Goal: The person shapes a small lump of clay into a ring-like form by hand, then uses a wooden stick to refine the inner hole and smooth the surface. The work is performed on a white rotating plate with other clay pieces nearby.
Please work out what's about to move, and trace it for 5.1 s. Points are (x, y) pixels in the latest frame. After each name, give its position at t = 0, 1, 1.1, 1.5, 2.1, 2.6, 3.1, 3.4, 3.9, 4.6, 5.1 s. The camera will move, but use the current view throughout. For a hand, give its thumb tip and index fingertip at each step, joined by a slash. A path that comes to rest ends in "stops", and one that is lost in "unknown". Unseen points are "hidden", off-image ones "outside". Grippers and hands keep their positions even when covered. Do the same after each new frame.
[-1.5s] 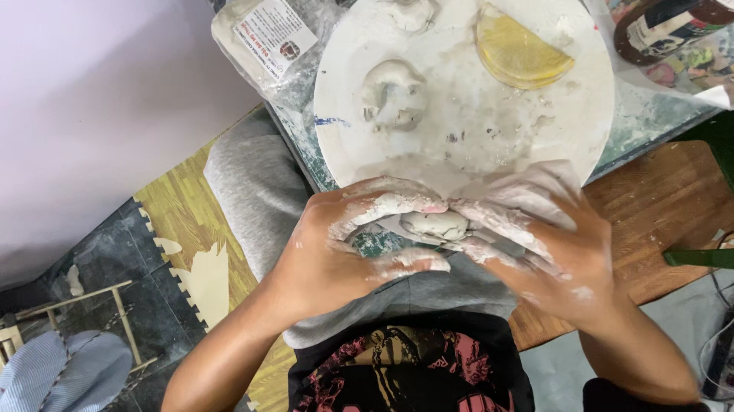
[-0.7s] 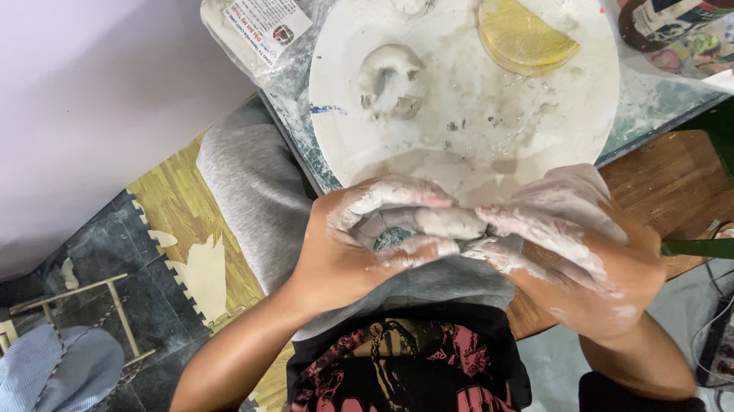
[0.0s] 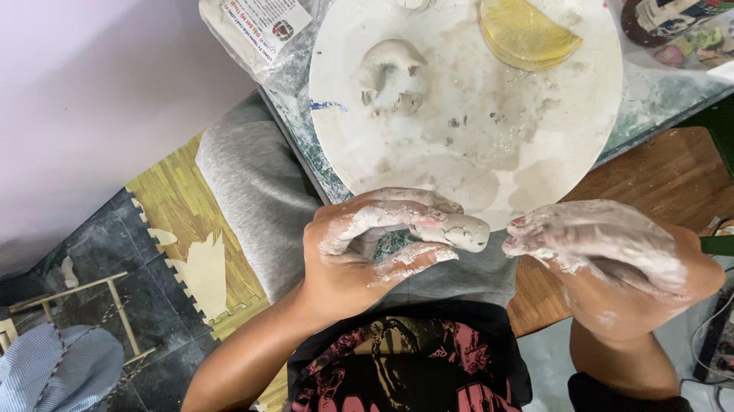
small gray clay ring: (455, 231) (453, 225) (457, 224) (464, 225) (461, 239) (464, 260) (456, 251) (461, 244) (452, 267) (459, 245) (456, 231)
left hand: (441, 259)/(433, 221) (440, 251)/(442, 194) (448, 249)/(450, 205) (439, 231)/(444, 205) (462, 266)/(457, 220) (461, 296)/(466, 250) (451, 283)/(454, 236) (442, 251)/(443, 209) (437, 239)/(455, 208) (446, 291)/(460, 200) (454, 285)/(455, 200)
right hand: (499, 257)/(489, 224) (499, 258)/(522, 236) (491, 251)/(515, 227) (479, 247)/(495, 223) (479, 259)/(493, 248) (495, 294)/(509, 232) (476, 275)/(485, 201) (523, 252)/(542, 195) (523, 270)/(502, 226) (468, 295)/(504, 217) (479, 267)/(502, 250)

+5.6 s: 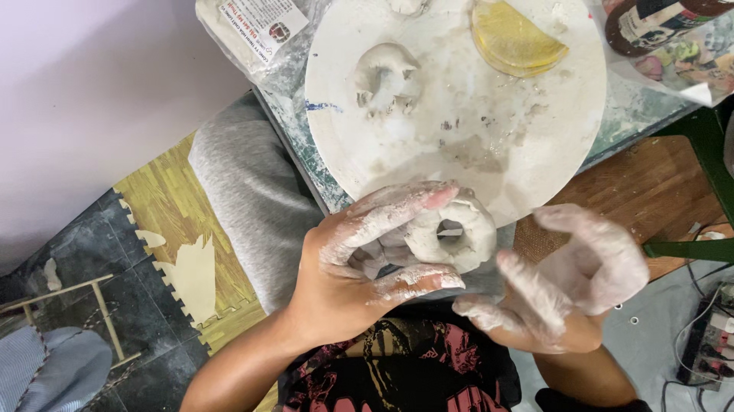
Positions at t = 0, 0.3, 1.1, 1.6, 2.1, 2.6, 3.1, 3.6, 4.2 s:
small gray clay ring: (452, 233) (448, 232) (448, 242) (444, 242) (446, 244) (454, 257) (454, 256) (453, 264) (455, 252)
left hand: (440, 285)/(439, 194) (445, 285)/(436, 191) (450, 299)/(439, 205) (445, 298)/(440, 204) (450, 293)/(440, 203) (449, 299)/(444, 223) (427, 282)/(420, 230) (423, 275)/(409, 253) (420, 283)/(413, 275)
right hand: (452, 300)/(484, 255) (430, 314)/(472, 261) (453, 329)/(483, 259) (438, 337)/(461, 258) (442, 343)/(465, 264) (456, 367)/(481, 274) (446, 379)/(471, 283) (444, 364)/(465, 289) (465, 370)/(554, 312)

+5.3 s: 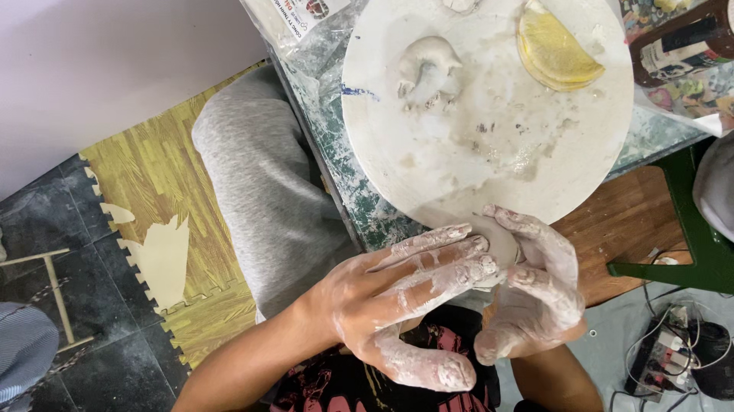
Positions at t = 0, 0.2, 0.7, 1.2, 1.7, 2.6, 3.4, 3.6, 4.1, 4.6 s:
small gray clay ring: (493, 250) (488, 248) (465, 270) (421, 231) (437, 244) (441, 246) (438, 250) (437, 249) (437, 259) (436, 247)
left hand: (462, 363)/(462, 275) (465, 366)/(471, 311) (451, 300)/(433, 232) (406, 215)/(436, 155) (433, 222)/(461, 164) (442, 239)/(462, 176) (447, 242)/(459, 174) (448, 242)/(460, 174) (444, 242)/(461, 180) (440, 223)/(469, 177)
right hand: (482, 356)/(516, 261) (474, 344)/(505, 258) (474, 350)/(510, 247) (422, 342)/(458, 233) (435, 356)/(470, 252) (428, 364)/(460, 277) (591, 348)/(586, 326) (570, 345)/(578, 340) (607, 409)/(575, 290) (530, 252)/(595, 223)

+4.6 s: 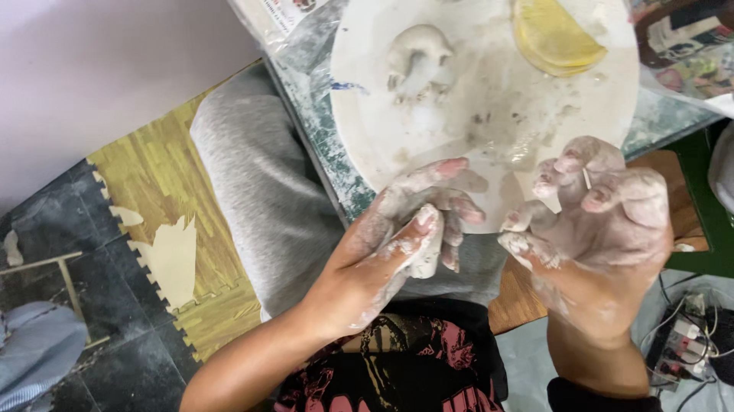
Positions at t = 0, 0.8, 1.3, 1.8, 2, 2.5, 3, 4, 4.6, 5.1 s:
small gray clay ring: (427, 246) (420, 230) (426, 221) (433, 235) (432, 239) (434, 251) (431, 239) (429, 233) (450, 232) (443, 223)
left hand: (429, 221)/(458, 172) (421, 203)/(449, 153) (426, 193)/(458, 143) (429, 223)/(445, 152) (423, 232)/(448, 156) (422, 223)/(458, 163) (419, 183)/(479, 171) (412, 193)/(468, 181) (456, 225)/(501, 177) (417, 275)/(452, 156)
right hand: (525, 246)/(590, 214) (517, 194)/(557, 171) (446, 263)/(448, 255) (454, 279)/(455, 242) (447, 279)/(457, 240) (443, 272)/(461, 239) (442, 325)/(460, 286) (424, 343)/(435, 241) (447, 288)/(473, 224) (434, 334)/(476, 249)

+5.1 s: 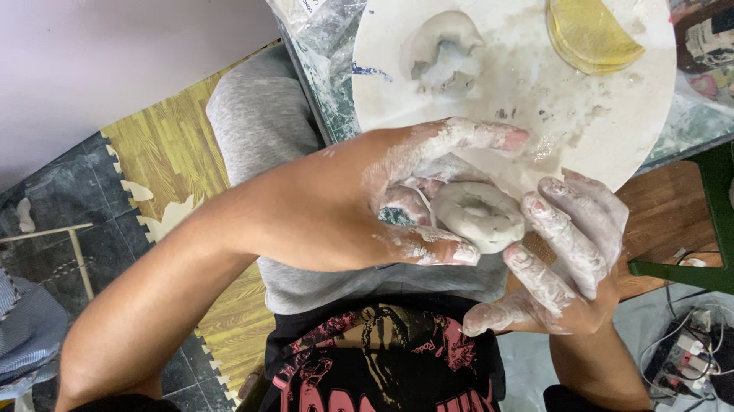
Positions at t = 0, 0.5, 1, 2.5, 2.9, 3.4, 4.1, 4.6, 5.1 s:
small gray clay ring: (478, 216) (471, 222) (473, 224) hidden hidden hidden (457, 148) stops
left hand: (447, 268)/(493, 146) (447, 279)/(492, 152) (451, 282)/(489, 158) (508, 223)/(527, 178) (513, 200)/(527, 166) (481, 155)/(505, 134) (490, 112)/(516, 87) (543, 169)/(573, 136) (501, 152)/(525, 110)
right hand: (454, 329)/(509, 246) (451, 325)/(493, 259) (472, 319)/(515, 253) (548, 186)/(570, 148) (531, 185)/(593, 134) (547, 158)/(581, 117) (565, 136)/(580, 111) (568, 180)/(573, 156) (610, 171)/(631, 147)

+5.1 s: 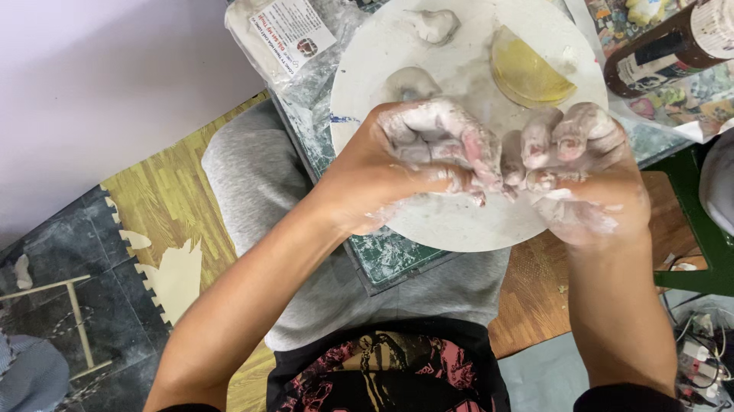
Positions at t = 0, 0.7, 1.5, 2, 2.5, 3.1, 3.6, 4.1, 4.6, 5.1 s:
left hand: (462, 181)/(476, 145) (465, 102)/(481, 91) (490, 158)/(504, 136) (493, 175)/(507, 159) (513, 196)/(526, 177) (538, 216)/(547, 183) (532, 198)/(540, 171) (516, 206)/(537, 170) (460, 144)/(482, 131) (499, 143)/(515, 103)
right hand: (555, 190)/(566, 169) (531, 134)/(524, 109) (527, 170)/(533, 149) (541, 186)/(541, 164) (576, 197)/(570, 186) (591, 198)/(580, 192) (567, 189)/(570, 181) (569, 203)/(534, 172) (597, 165)/(574, 167) (562, 134)/(557, 110)

